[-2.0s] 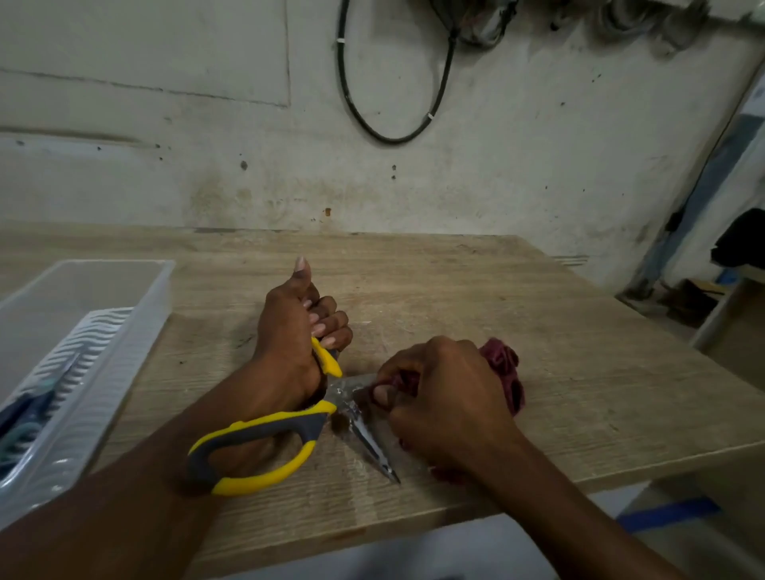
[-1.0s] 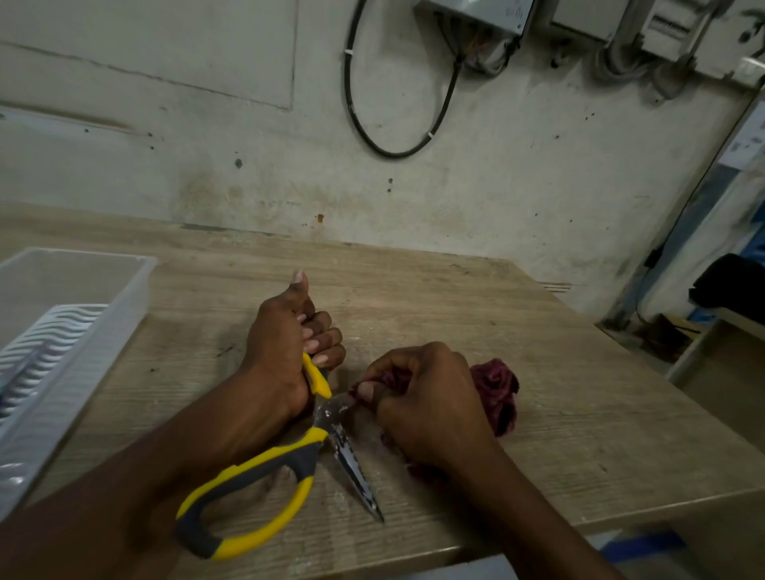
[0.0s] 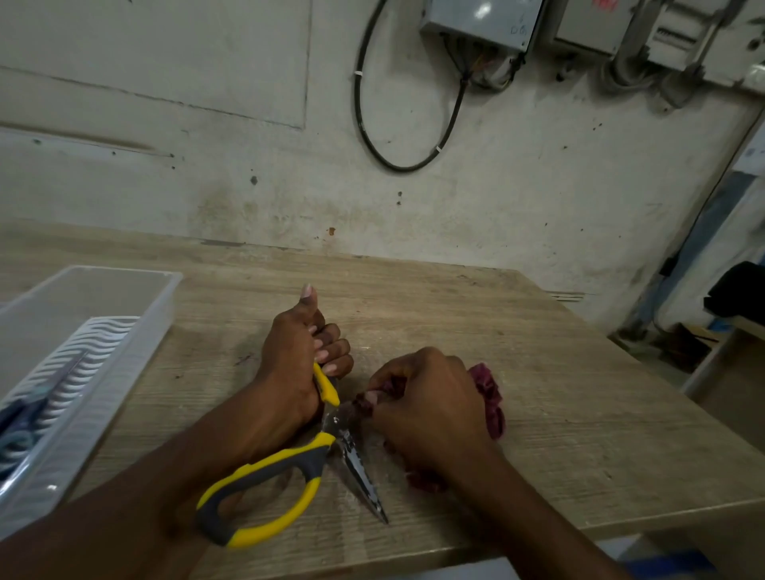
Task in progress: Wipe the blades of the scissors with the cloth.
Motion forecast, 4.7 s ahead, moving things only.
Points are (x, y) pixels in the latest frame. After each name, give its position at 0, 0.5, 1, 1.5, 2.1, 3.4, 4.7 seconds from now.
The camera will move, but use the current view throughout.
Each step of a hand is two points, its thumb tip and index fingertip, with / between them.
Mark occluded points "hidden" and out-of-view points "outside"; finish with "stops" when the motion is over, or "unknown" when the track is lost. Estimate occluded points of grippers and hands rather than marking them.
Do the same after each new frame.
maroon cloth: (486, 404) (474, 402) (470, 397) (473, 429) (505, 404) (485, 404) (493, 399)
left hand: (310, 284)/(313, 331) (312, 284)/(315, 331) (311, 281)/(313, 330) (325, 279)/(324, 330) (331, 290)/(327, 339) (328, 287)/(321, 337) (335, 290)/(324, 337)
right hand: (364, 396)/(357, 387) (363, 401)/(353, 389) (354, 416)/(346, 402) (437, 381)/(428, 381) (379, 412)/(382, 405) (371, 422)/(376, 413) (376, 415)/(377, 406)

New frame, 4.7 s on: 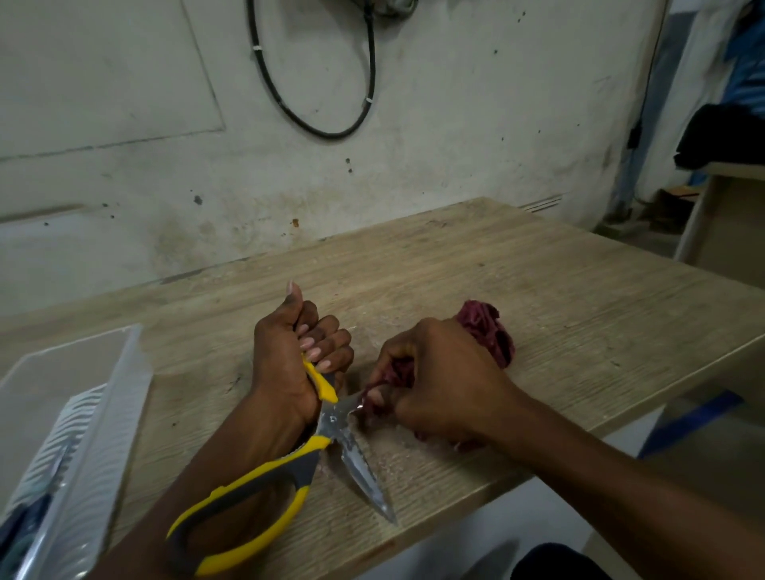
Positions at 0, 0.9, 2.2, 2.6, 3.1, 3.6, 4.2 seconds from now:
maroon cloth: (483, 335) (495, 332) (451, 366) (452, 382) (453, 373) (450, 370) (436, 375)
right hand: (376, 391)/(374, 382) (384, 375)/(391, 361) (376, 455)/(316, 405) (365, 511)/(346, 477) (400, 472)/(338, 447) (374, 458)/(319, 423) (363, 470)/(300, 415)

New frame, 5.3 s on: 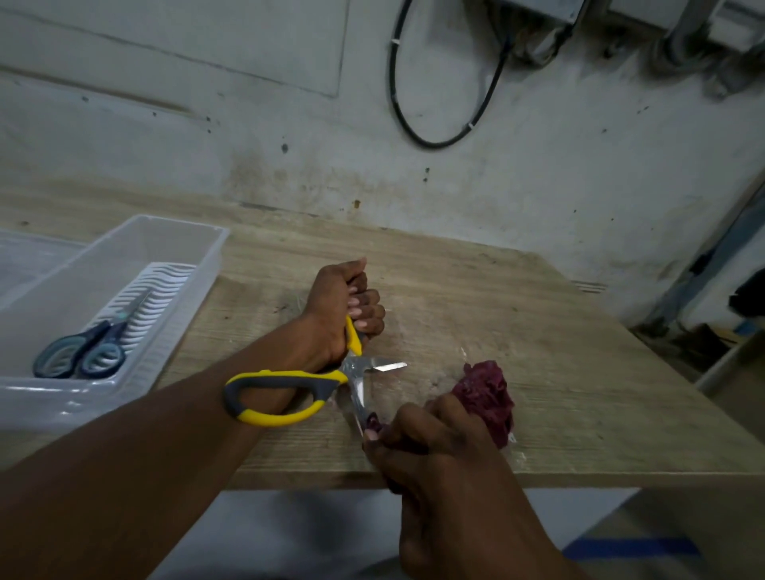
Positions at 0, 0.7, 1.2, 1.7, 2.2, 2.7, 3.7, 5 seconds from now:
maroon cloth: (482, 399) (444, 357) (442, 378) (478, 369) (464, 376) (421, 394) (389, 360) (401, 353)
left hand: (368, 265)/(351, 292) (366, 263)/(350, 290) (367, 260)/(351, 289) (367, 263)/(345, 289) (380, 264)/(359, 289) (372, 260)/(353, 290) (360, 255)/(348, 288) (355, 252)/(346, 289)
right hand: (393, 483)/(365, 462) (413, 387)/(430, 335) (488, 378)/(505, 407) (547, 342)/(553, 361) (433, 402)/(438, 383) (389, 429)/(402, 403) (369, 421)/(357, 420) (357, 415)/(364, 412)

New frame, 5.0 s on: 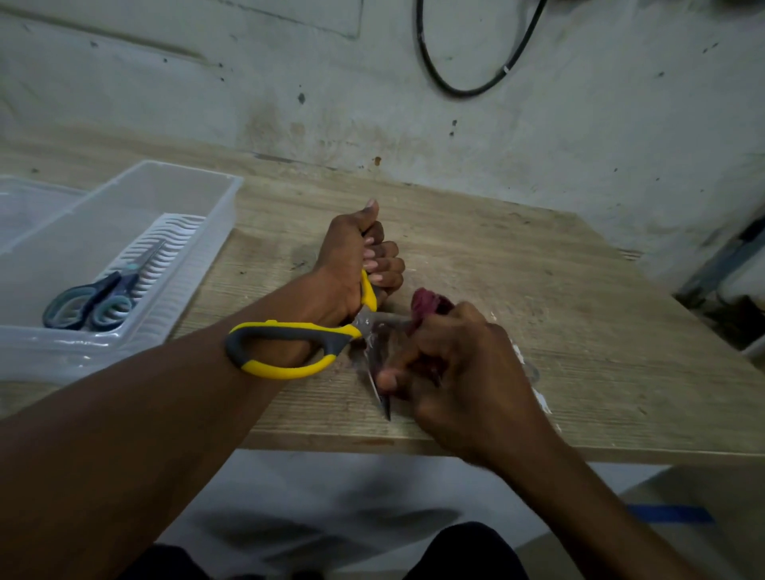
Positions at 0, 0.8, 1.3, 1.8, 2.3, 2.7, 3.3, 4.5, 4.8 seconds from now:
yellow and gray scissors: (363, 323) (362, 324) (360, 323) (356, 323) (360, 328) (353, 325) (357, 326) (353, 323) (343, 326)
maroon cloth: (428, 316) (423, 336) (418, 312) (414, 315) (433, 286) (435, 293) (428, 328) (441, 319) (420, 271)
right hand: (379, 380)/(387, 377) (386, 421)/(384, 422) (371, 370)/(379, 366) (372, 386)/(379, 386) (375, 357)/(378, 342) (384, 319)/(388, 312) (388, 343)/(389, 335) (398, 325)/(389, 322) (371, 339)/(362, 336)

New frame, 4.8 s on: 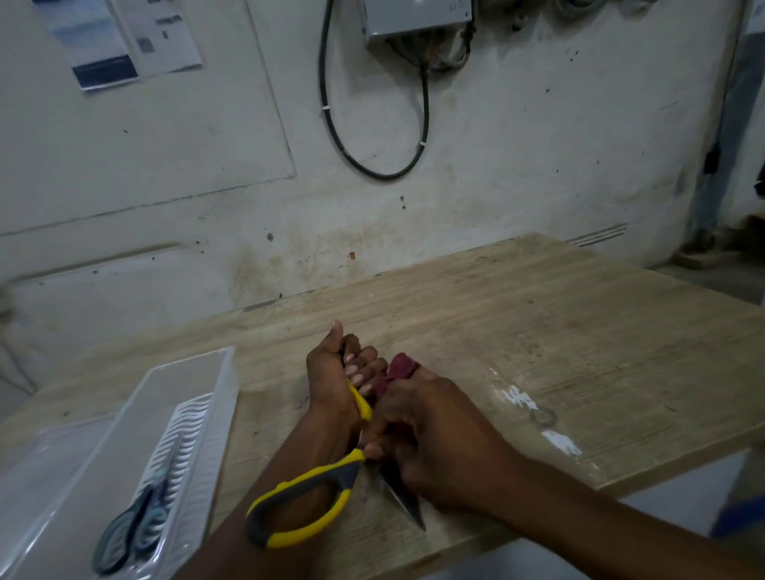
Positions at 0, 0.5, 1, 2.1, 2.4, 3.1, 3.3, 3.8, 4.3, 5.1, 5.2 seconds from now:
yellow and gray scissors: (361, 445) (362, 449) (361, 453) (370, 441) (365, 438) (371, 439) (368, 436) (368, 431) (374, 429) (378, 432) (382, 428)
maroon cloth: (399, 373) (397, 373) (400, 376) (420, 380) (409, 379) (432, 371) (417, 428) (422, 422) (453, 444) (416, 414) (429, 418)
right hand: (382, 456)/(373, 457) (384, 451)/(374, 449) (373, 451)/(359, 448) (415, 453)/(403, 454) (395, 461)/(376, 463) (404, 425)/(409, 422) (388, 448)/(384, 436) (394, 424)/(392, 419) (407, 428)/(405, 428) (413, 511)/(399, 509) (443, 492)/(433, 498)

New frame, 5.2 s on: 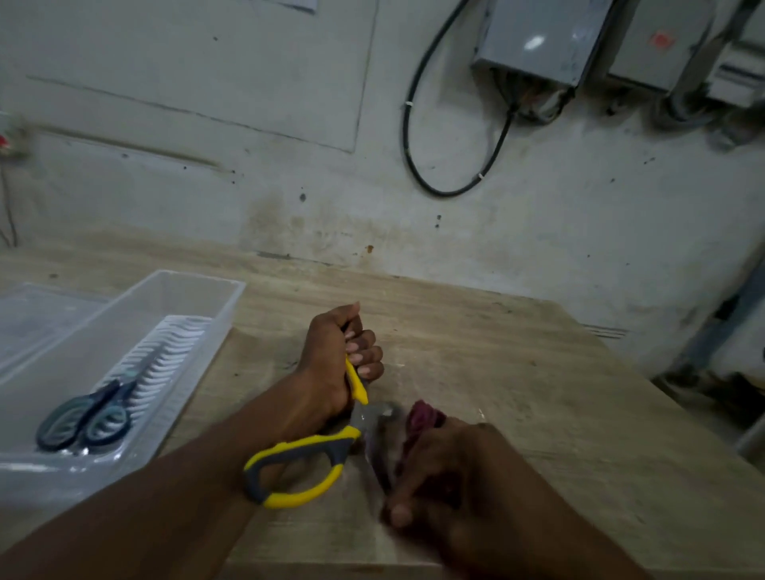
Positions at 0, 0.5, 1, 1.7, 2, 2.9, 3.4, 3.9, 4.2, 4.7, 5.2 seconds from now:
yellow and gray scissors: (360, 420) (354, 420) (357, 416) (407, 365) (404, 379) (380, 379) (373, 378) stops
maroon cloth: (422, 431) (425, 432) (434, 441) (547, 489) (522, 483) (409, 439) (402, 432) (420, 429) (406, 441) (401, 430) (396, 440)
left hand: (359, 310)/(346, 336) (361, 305)/(349, 333) (361, 302)/(349, 331) (387, 284)/(381, 293) (360, 315)/(362, 308) (311, 300)/(322, 323) (298, 305)/(312, 324) (298, 304)/(311, 322) (298, 300)/(315, 323) (296, 296)/(313, 321) (294, 301)/(307, 325)
right hand: (407, 506)/(399, 508) (426, 390)/(415, 388) (426, 399)/(420, 399) (531, 445)/(530, 440) (509, 423)/(515, 428) (392, 403)/(391, 390) (393, 380)/(390, 366) (396, 374)/(393, 361) (378, 388)/(382, 375) (386, 387)/(370, 371) (384, 393)/(376, 378)

